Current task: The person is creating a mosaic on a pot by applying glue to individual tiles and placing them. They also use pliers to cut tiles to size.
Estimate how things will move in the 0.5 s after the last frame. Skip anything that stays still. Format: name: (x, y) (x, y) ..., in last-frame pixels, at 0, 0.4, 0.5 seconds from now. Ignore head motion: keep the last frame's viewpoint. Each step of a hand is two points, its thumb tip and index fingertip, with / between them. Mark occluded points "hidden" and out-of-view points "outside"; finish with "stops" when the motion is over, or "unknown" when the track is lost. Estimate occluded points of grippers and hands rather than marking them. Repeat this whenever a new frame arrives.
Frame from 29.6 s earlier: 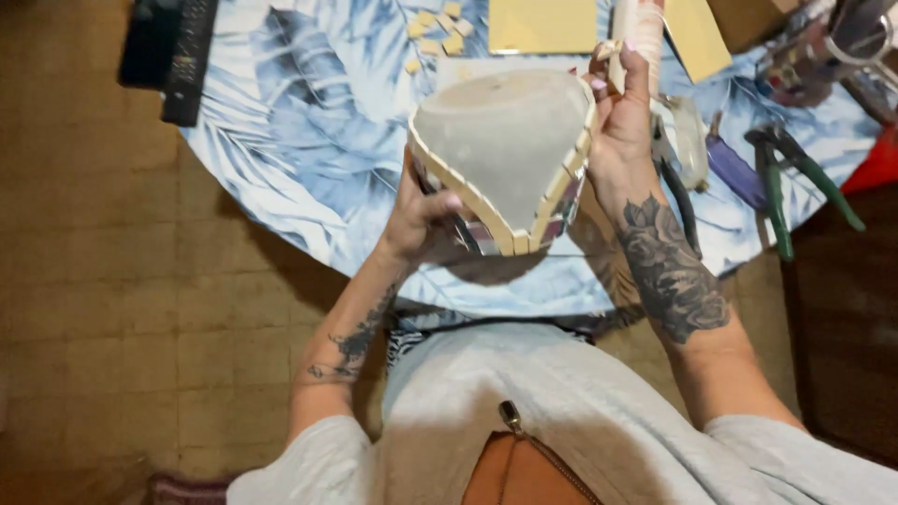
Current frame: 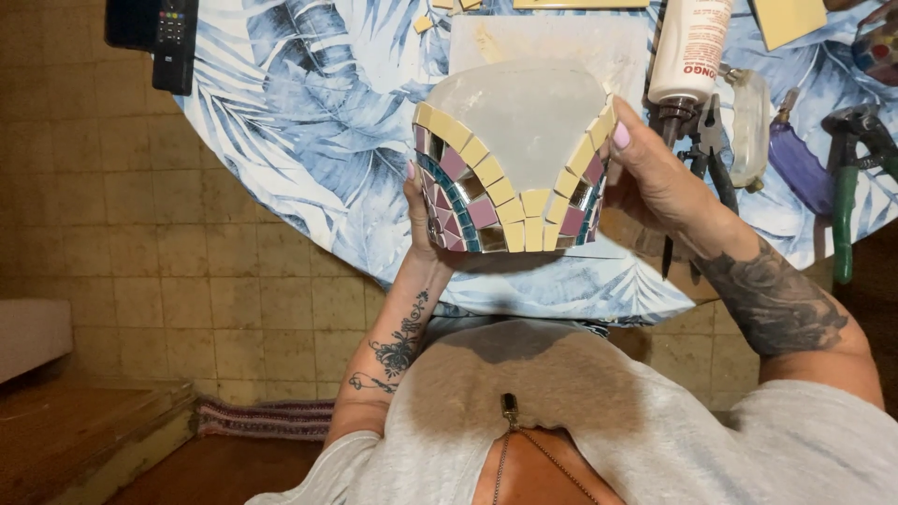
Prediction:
right hand: (612, 134)/(569, 90) (604, 141)/(577, 115) (612, 141)/(582, 112)

